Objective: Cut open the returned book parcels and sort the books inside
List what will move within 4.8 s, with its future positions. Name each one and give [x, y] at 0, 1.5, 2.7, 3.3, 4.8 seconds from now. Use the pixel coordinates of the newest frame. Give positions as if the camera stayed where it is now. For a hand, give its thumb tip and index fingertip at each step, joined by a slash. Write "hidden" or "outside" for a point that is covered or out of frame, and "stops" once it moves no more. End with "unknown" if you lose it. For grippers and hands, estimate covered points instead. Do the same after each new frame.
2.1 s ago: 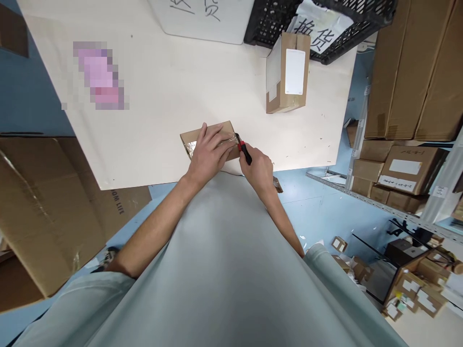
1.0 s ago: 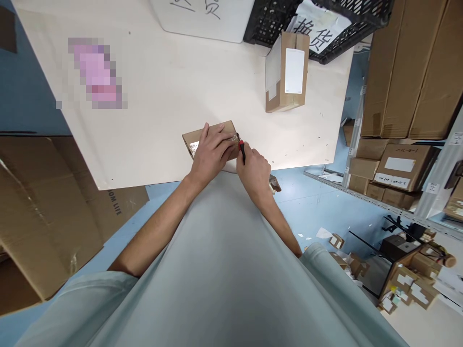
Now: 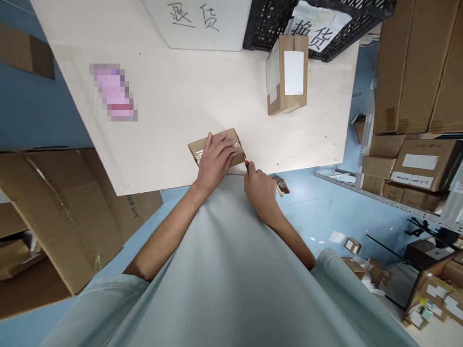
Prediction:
small taped cardboard box: [216, 150] [222, 145] [226, 151] [227, 145] [218, 145]
red and black utility knife: [247, 167] [262, 151] stops
white wrapping sheet: hidden hidden [224, 147] [224, 147] [234, 144]
left hand: [235, 152]/[238, 151] [193, 158]/[192, 152] [212, 164]/[196, 145] [215, 161]/[214, 143] [232, 152]/[225, 151]
right hand: [251, 173]/[250, 164] [248, 146]/[247, 144] [246, 140]/[245, 135] [249, 126]/[254, 127] [239, 164]/[244, 148]

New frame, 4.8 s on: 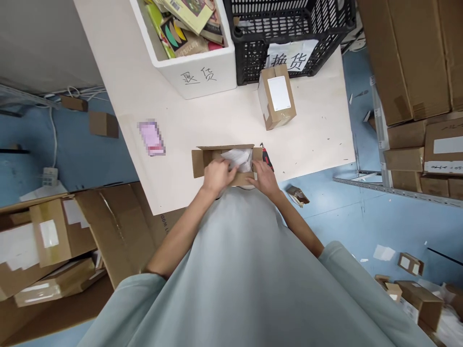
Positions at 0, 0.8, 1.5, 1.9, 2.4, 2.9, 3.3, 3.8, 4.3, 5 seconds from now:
small colorful blue book: hidden hidden [239, 154] [257, 135] [235, 151] [222, 140] [209, 124] [214, 125] [208, 125] [205, 132]
white wrapping sheet: [237, 159] [230, 158] [215, 152] [222, 149] [215, 158] stops
left hand: [236, 166]/[231, 166] [218, 166]/[219, 168] [200, 157]/[204, 152] [204, 152]/[210, 148] [215, 157]/[218, 146] [200, 142]/[199, 133] [174, 111]/[181, 115] [189, 110]/[190, 118] [185, 129]/[193, 125] [172, 132]/[182, 134]
right hand: [244, 175]/[247, 161] [241, 165]/[245, 148] [245, 156]/[244, 154] [276, 147]/[274, 147] [249, 155]/[247, 155] [234, 144]/[238, 144] [224, 140]/[231, 138] [205, 145]/[208, 134] [217, 129]/[223, 130] [222, 129]/[216, 127]

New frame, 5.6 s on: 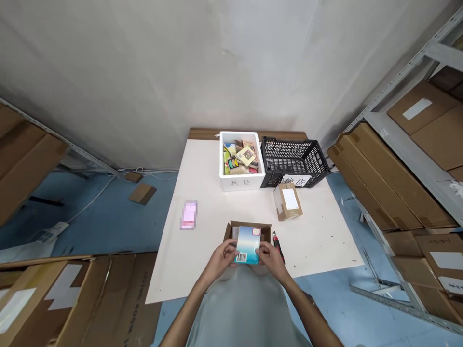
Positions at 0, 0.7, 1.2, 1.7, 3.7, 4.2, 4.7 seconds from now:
small taped cardboard box: [247, 236] [247, 236] [247, 236] [307, 269] hidden hidden hidden
cardboard box with white labels: [287, 201] [287, 201] [287, 201] [287, 201] [291, 202] [260, 217] [246, 230]
small colorful blue book: [247, 245] [242, 169] stops
white wrapping sheet: [244, 240] [244, 240] [241, 237] [307, 267] hidden hidden hidden
left hand: [242, 248]/[239, 241] [218, 211]/[216, 210] [226, 231]/[229, 234] [292, 250]/[289, 249] [260, 263]/[258, 261] [234, 232]/[227, 223] [230, 239]/[226, 224]
right hand: [253, 247]/[254, 246] [275, 220]/[274, 219] [267, 235]/[267, 237] [352, 314]/[336, 297] [294, 206]/[288, 208] [276, 218]/[274, 216] [265, 234]/[263, 230]

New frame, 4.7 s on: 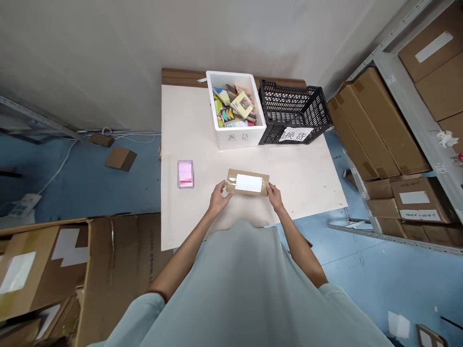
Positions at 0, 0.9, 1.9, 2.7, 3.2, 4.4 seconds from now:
cardboard box with white labels: [248, 183] [247, 199] [247, 200] [247, 203] [257, 200] [234, 199]
left hand: [232, 192]/[226, 180] [231, 213]/[226, 201] [230, 222]/[230, 214] [227, 207]/[225, 207] [249, 210]/[248, 204] [209, 210]/[209, 207]
right hand: [266, 186]/[263, 183] [263, 210]/[260, 202] [265, 208]/[263, 206] [265, 199]/[266, 200] [276, 197]/[276, 200] [237, 206]/[237, 203]

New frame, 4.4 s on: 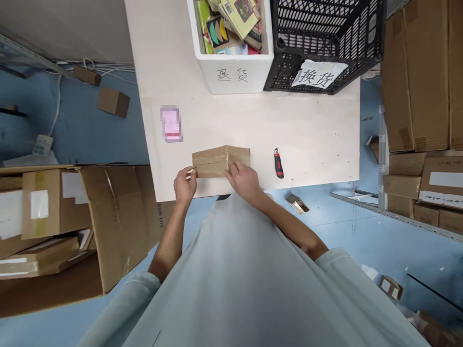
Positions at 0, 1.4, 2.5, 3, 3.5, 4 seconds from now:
cardboard box with white labels: [221, 161] [241, 159] [235, 162] stops
red and black utility knife: [279, 164] [273, 156] [262, 155] [211, 167] [207, 166] [219, 163]
left hand: [194, 171]/[196, 167] [220, 167]/[217, 163] [216, 171]/[217, 163] stops
right hand: [222, 171]/[225, 166] [272, 159]/[270, 162] [276, 149]/[270, 152] [229, 170]/[233, 166] [225, 169]/[231, 164] [244, 164]/[239, 163]

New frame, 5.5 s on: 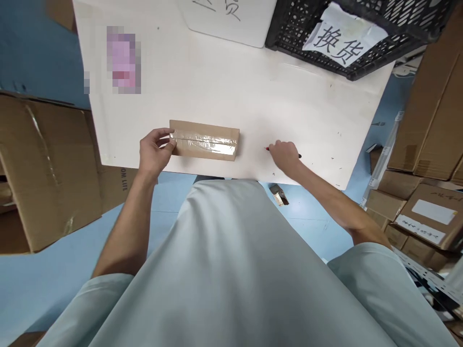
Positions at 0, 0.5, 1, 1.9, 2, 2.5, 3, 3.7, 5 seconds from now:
cardboard box with white labels: [205, 141] [196, 141] [189, 133] [174, 132] [175, 133] [178, 132] [175, 129] [180, 132] [145, 136]
red and black utility knife: [282, 151] [249, 157] [211, 134] [163, 153] [165, 154] [178, 171] [213, 153] [214, 160] [199, 148]
left hand: [180, 136]/[172, 135] [167, 140]/[164, 132] [173, 145]/[179, 137] [157, 123]/[161, 117] [158, 123]/[161, 117] [156, 118]/[163, 114] [190, 140]/[208, 144] [194, 143]/[210, 144] [112, 143]/[97, 118]
right hand: [268, 155]/[269, 156] [245, 145]/[245, 152] [199, 130]/[208, 133] [155, 157]/[166, 145] [156, 159]/[168, 149] [172, 171]/[181, 160] [201, 152]/[214, 143] [207, 165]/[221, 155] [190, 136]/[201, 145]

